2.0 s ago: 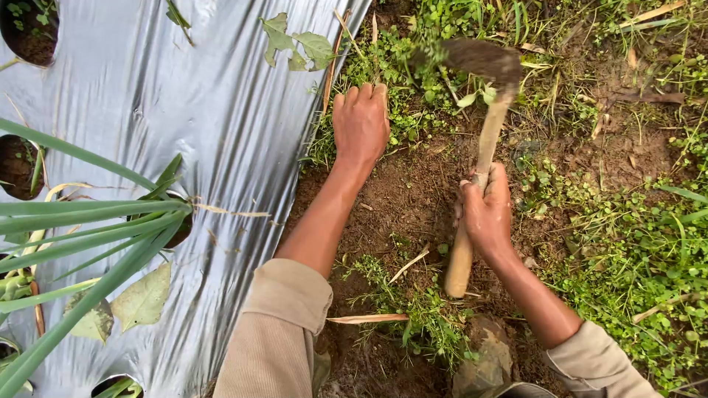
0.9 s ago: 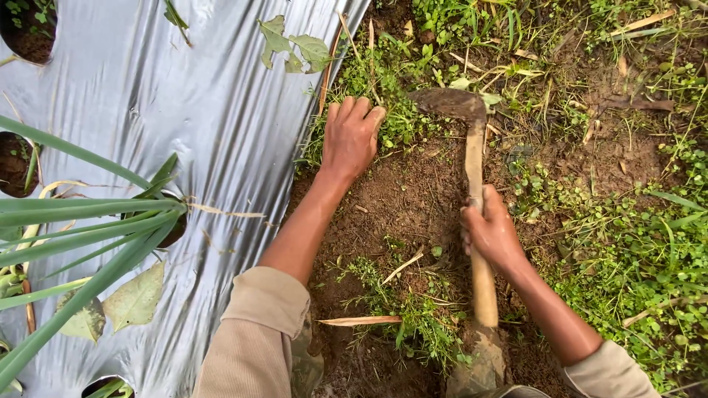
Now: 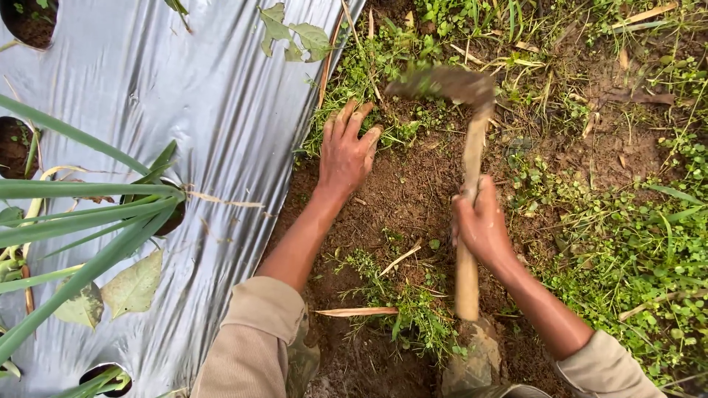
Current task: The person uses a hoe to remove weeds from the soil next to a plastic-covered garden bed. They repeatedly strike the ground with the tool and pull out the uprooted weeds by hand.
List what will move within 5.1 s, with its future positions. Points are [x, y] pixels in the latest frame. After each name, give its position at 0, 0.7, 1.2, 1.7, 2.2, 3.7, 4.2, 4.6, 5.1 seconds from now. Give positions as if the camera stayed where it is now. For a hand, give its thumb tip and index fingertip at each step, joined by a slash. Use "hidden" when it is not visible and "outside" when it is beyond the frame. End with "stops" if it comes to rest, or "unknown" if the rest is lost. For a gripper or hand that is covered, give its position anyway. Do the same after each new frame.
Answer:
wooden-handled hoe with curved blade: [471, 166] [482, 194] [498, 198] [462, 222] [470, 207] [524, 186] [514, 166] [497, 171] [488, 174]
small leafy weed clump: [392, 127] [399, 156] [401, 157] [402, 175] [406, 189] [411, 244] stops
left hand: [372, 141]/[377, 138] [403, 179]/[402, 157] [404, 180]/[402, 159] [401, 179]/[401, 161] [395, 193]/[396, 181] [394, 204]/[384, 190] [371, 157]/[368, 150] [369, 158]/[369, 154] [374, 172]/[376, 170]
right hand: [464, 201]/[462, 192] [484, 224]/[482, 212] [493, 229]/[494, 219] [463, 256]/[467, 238] [471, 239]/[471, 232] [526, 224]/[533, 218] [504, 203]/[511, 196] [484, 211]/[489, 195] [484, 213]/[488, 196]

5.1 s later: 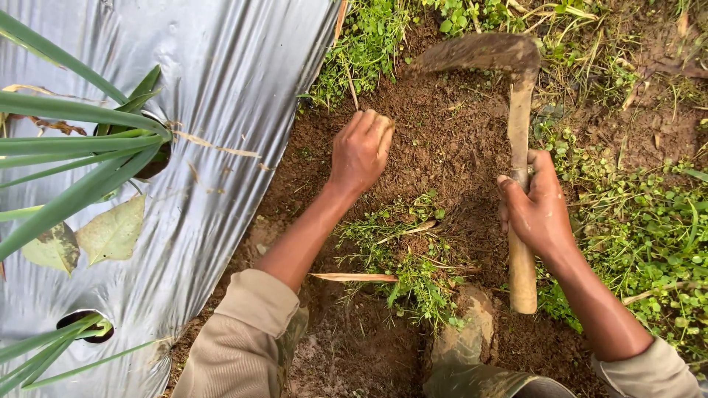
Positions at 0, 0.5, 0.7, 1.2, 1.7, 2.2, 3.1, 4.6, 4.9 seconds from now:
wooden-handled hoe with curved blade: [519, 138] [518, 167] [519, 168] [524, 179] [527, 186] [543, 177] [537, 71] [469, 144] [517, 94]
bushy fine-leaved weed clump: [363, 55] [363, 55] [363, 55] [363, 55] [363, 55] outside [387, 25] [373, 86] [372, 94]
left hand: [388, 126]/[390, 125] [414, 221]/[412, 219] [416, 236]/[410, 232] [421, 245]/[417, 240] [452, 149]/[467, 123] [401, 43]/outside [387, 51]/[379, 26] [358, 86]/[341, 109] [357, 97]/[340, 115]
right hand: [507, 181]/[514, 163] [519, 207]/[521, 180] [521, 204]/[523, 177] [526, 209]/[525, 184] [527, 223]/[532, 195] [538, 206]/[534, 195] [519, 114]/[524, 96] [467, 180]/[469, 165] [488, 138]/[497, 122]

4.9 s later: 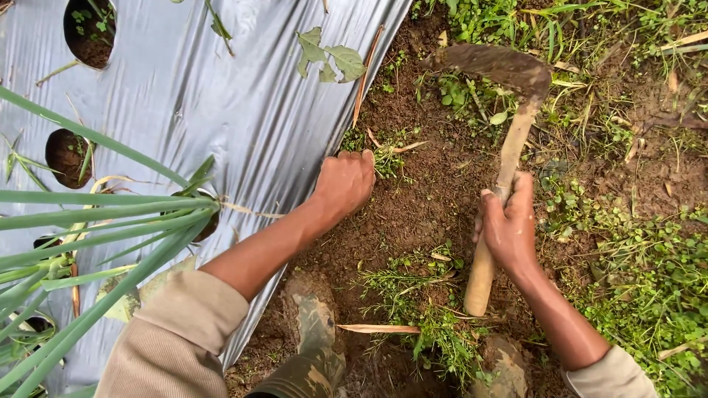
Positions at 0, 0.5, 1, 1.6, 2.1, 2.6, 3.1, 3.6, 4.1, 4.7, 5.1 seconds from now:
wooden-handled hoe with curved blade: [510, 155] [536, 164] [537, 178] [511, 153] [484, 185] [463, 207] [469, 192] [492, 245] [501, 227] [520, 159] [464, 193]
bushy fine-leaved weed clump: [383, 160] [383, 211] [373, 232] [373, 232] [373, 232] [373, 232] [373, 232] [388, 259] [397, 261] [386, 260] [386, 260]
left hand: [369, 164]/[356, 179] [368, 224]/[362, 224] [410, 162]/[385, 120] [385, 136]/[375, 151] [390, 141]/[379, 163] [376, 158]/[368, 171] [375, 203]/[369, 198] [402, 227]/[401, 192] [406, 252]/[399, 221] [358, 152]/[353, 143] [359, 138]/[359, 140]
right hand: [488, 194]/[495, 179] [520, 203]/[527, 184] [526, 214]/[533, 206] [494, 194]/[498, 180] [480, 216]/[482, 205] [464, 235]/[465, 222] [470, 225]/[470, 214] [499, 279]/[499, 262] [512, 260]/[509, 252] [509, 198]/[517, 190] [461, 227]/[464, 210]

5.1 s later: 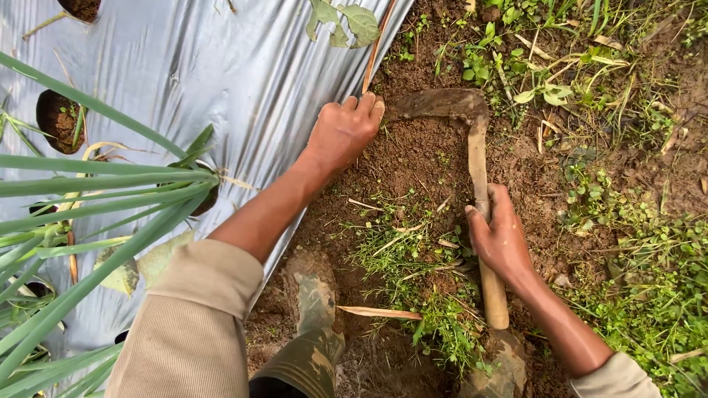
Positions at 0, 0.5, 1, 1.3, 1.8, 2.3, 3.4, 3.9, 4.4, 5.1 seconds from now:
wooden-handled hoe with curved blade: [479, 177] [511, 158] [509, 150] [517, 160] [517, 168] [494, 176] [462, 182] [490, 146] [450, 172] [475, 163]
small green weed tuft: [354, 128] [354, 128] [354, 128] [354, 128] [354, 128] [354, 128] [358, 150] [357, 160] [372, 167] [383, 199]
left hand: [370, 111]/[370, 114] [368, 110]/[365, 117] [365, 136]/[366, 134] [371, 130]/[373, 123] [374, 117]/[374, 123] [363, 164]/[363, 166] [348, 187]/[351, 151] [352, 191]/[352, 172] [366, 193]/[370, 161] [368, 186]/[375, 193]
right hand: [473, 214]/[477, 196] [496, 197]/[503, 175] [493, 191]/[501, 170] [500, 197]/[508, 176] [502, 207]/[510, 186] [488, 211]/[495, 190] [465, 221]/[468, 203] [480, 181]/[483, 166] [454, 205]/[458, 206] [483, 198]/[484, 197]

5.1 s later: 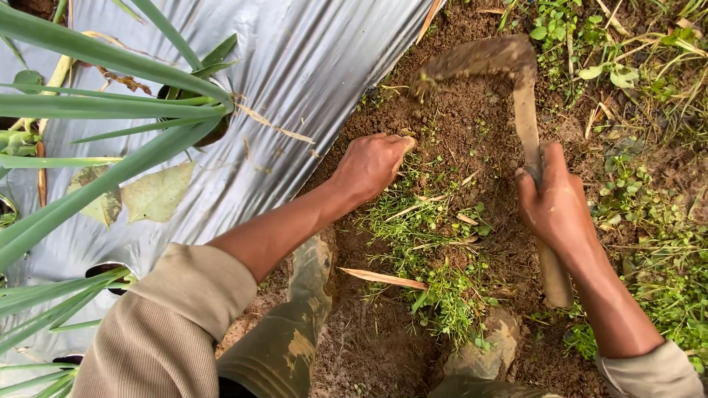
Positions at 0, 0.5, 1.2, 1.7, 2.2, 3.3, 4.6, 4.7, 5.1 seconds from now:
wooden-handled hoe with curved blade: [529, 138] [528, 214] [552, 204] [616, 180] [617, 184] [613, 184] [705, 137] [687, 127] [675, 144]
bushy fine-leaved weed clump: [407, 214] [415, 232] [420, 234] [409, 223] stops
small green weed tuft: [412, 164] [434, 186] hidden hidden hidden hidden hidden hidden hidden
left hand: [397, 147]/[403, 156] [434, 206]/[441, 157] [435, 223]/[429, 177] [381, 97]/[381, 83] [384, 93]/[366, 99] [422, 154]/[426, 153] [455, 186]/[450, 171] [461, 175]/[451, 160] [507, 116]/[521, 75]
right hand: [528, 178]/[531, 177] [531, 246]/[530, 229] [549, 232]/[551, 214] [600, 212]/[615, 197] [601, 216]/[618, 197] [599, 216]/[611, 201] [660, 162]/[689, 135] [637, 158]/[659, 137] [639, 173]/[656, 158]

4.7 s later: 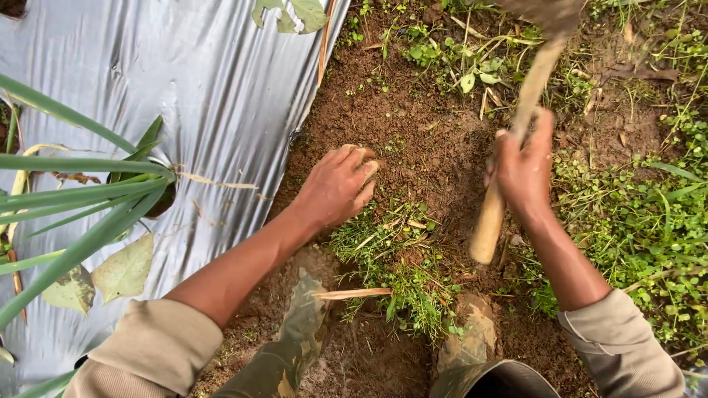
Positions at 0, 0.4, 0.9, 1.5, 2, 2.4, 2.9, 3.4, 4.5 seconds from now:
wooden-handled hoe with curved blade: [528, 99] [530, 114] [695, 134] [482, 149] [483, 149] [463, 158] [466, 207] [540, 133] [475, 205]
weed sprig with pale broad leaves: [479, 76] [479, 76] [479, 76] [470, 89] [464, 82] [435, 86] [447, 66] [447, 66] hidden
left hand: [378, 181]/[371, 171] [405, 125]/[403, 91] [419, 62]/[436, 37] [421, 55]/[419, 52] [416, 59]/[421, 53] [417, 72]/[420, 66] [402, 130]/[408, 128] [402, 151]/[408, 138] [398, 153]/[403, 142]
right hand: [505, 131]/[514, 112] [513, 143]/[523, 127] [648, 174]/[686, 141] [465, 175]/[470, 164] [467, 171]/[479, 157] [448, 186]/[464, 169] [458, 228]/[468, 205] [513, 163]/[520, 156] [467, 227]/[469, 223]

